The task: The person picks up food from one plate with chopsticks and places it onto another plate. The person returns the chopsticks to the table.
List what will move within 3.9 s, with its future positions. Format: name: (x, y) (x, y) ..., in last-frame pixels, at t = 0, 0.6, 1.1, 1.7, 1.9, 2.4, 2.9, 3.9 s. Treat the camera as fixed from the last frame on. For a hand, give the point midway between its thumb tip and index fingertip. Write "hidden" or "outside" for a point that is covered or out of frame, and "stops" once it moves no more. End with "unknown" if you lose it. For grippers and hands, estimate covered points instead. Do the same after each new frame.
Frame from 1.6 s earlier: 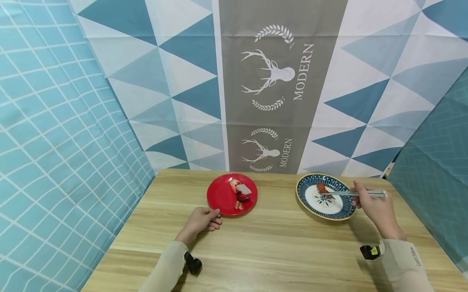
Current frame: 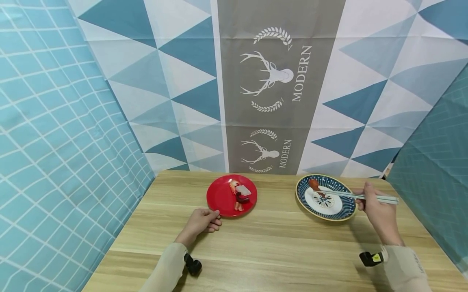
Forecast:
pale blue chopsticks: (357, 196) (358, 199) (357, 202) (354, 203) (352, 204) (350, 204) (360, 203) (353, 206)
orange-brown chicken drumstick: (316, 187) (312, 191) (310, 192) (306, 194) (305, 196) (302, 196) (314, 192) (313, 199)
right hand: (359, 189) (360, 193) (358, 196) (356, 197) (355, 198) (353, 198) (363, 197) (350, 200)

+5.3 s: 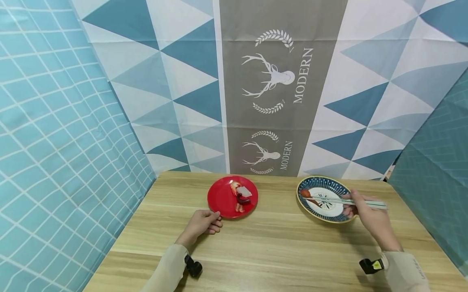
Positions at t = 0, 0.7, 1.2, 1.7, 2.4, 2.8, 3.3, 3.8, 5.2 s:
pale blue chopsticks: (347, 202) (346, 204) (347, 203) (353, 204) (348, 202) (346, 201) (343, 201) (339, 201) (332, 198)
orange-brown chicken drumstick: (308, 195) (302, 201) (301, 202) (306, 207) (301, 205) (299, 202) (297, 199) (292, 200) (286, 197)
right hand: (346, 196) (347, 198) (345, 197) (353, 198) (348, 197) (345, 197) (343, 196) (338, 195) (332, 191)

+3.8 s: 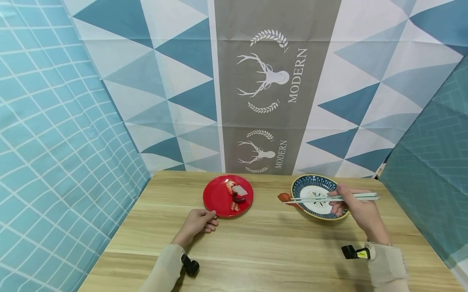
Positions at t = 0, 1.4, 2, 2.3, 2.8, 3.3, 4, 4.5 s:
pale blue chopsticks: (332, 199) (325, 196) (323, 195) (321, 194) (318, 193) (312, 191) (308, 192) (305, 192)
orange-brown chicken drumstick: (287, 199) (281, 195) (280, 194) (278, 195) (276, 194) (272, 194) (268, 196) (266, 196)
right hand: (332, 193) (325, 189) (322, 189) (319, 188) (314, 186) (309, 184) (304, 186) (302, 187)

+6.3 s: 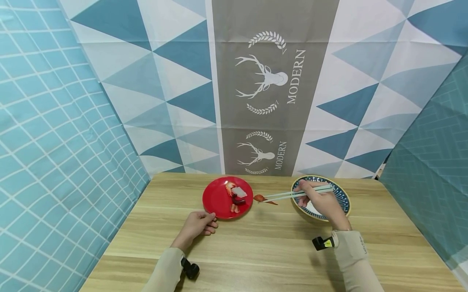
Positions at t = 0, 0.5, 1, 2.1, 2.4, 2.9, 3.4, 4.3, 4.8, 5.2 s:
pale blue chopsticks: (298, 193) (297, 193) (295, 193) (294, 195) (294, 194) (292, 195) (287, 195) (281, 194) (278, 195) (276, 195)
orange-brown chicken drumstick: (261, 199) (260, 199) (260, 199) (260, 199) (260, 199) (257, 200) (254, 200) (249, 200) (246, 201) (244, 201)
right hand: (295, 189) (293, 189) (292, 189) (291, 190) (291, 190) (288, 191) (284, 191) (279, 190) (275, 189) (274, 190)

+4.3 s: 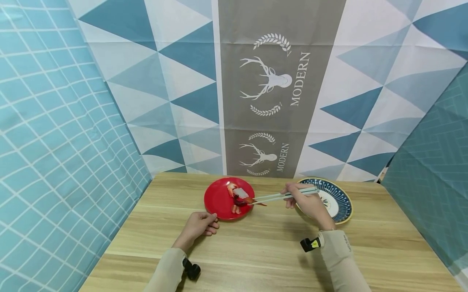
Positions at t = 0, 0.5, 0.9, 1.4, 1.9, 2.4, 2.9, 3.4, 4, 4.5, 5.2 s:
pale blue chopsticks: (284, 195) (281, 196) (279, 196) (277, 196) (274, 197) (272, 197) (271, 197) (269, 197) (267, 198) stops
orange-brown chicken drumstick: (252, 201) (249, 202) (247, 202) (245, 202) (243, 202) (242, 203) (240, 203) (239, 203) stops
right hand: (281, 191) (278, 191) (276, 191) (274, 192) (272, 192) (269, 193) (267, 193) (266, 193) (263, 195) stops

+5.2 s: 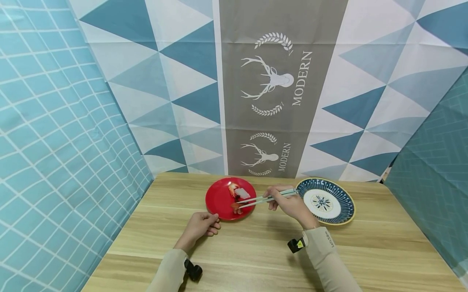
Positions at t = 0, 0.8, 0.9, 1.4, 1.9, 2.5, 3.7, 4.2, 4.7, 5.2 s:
pale blue chopsticks: (267, 199) (266, 199) (264, 199) (263, 199) (261, 199) (258, 199) stops
orange-brown chicken drumstick: (238, 205) (237, 205) (236, 205) (235, 205) (233, 206) (231, 206) (230, 205) (229, 203) (223, 202) (223, 202)
right hand: (263, 196) (262, 195) (261, 195) (259, 195) (256, 195) (253, 196) (249, 198) (248, 198) (247, 197) (252, 193)

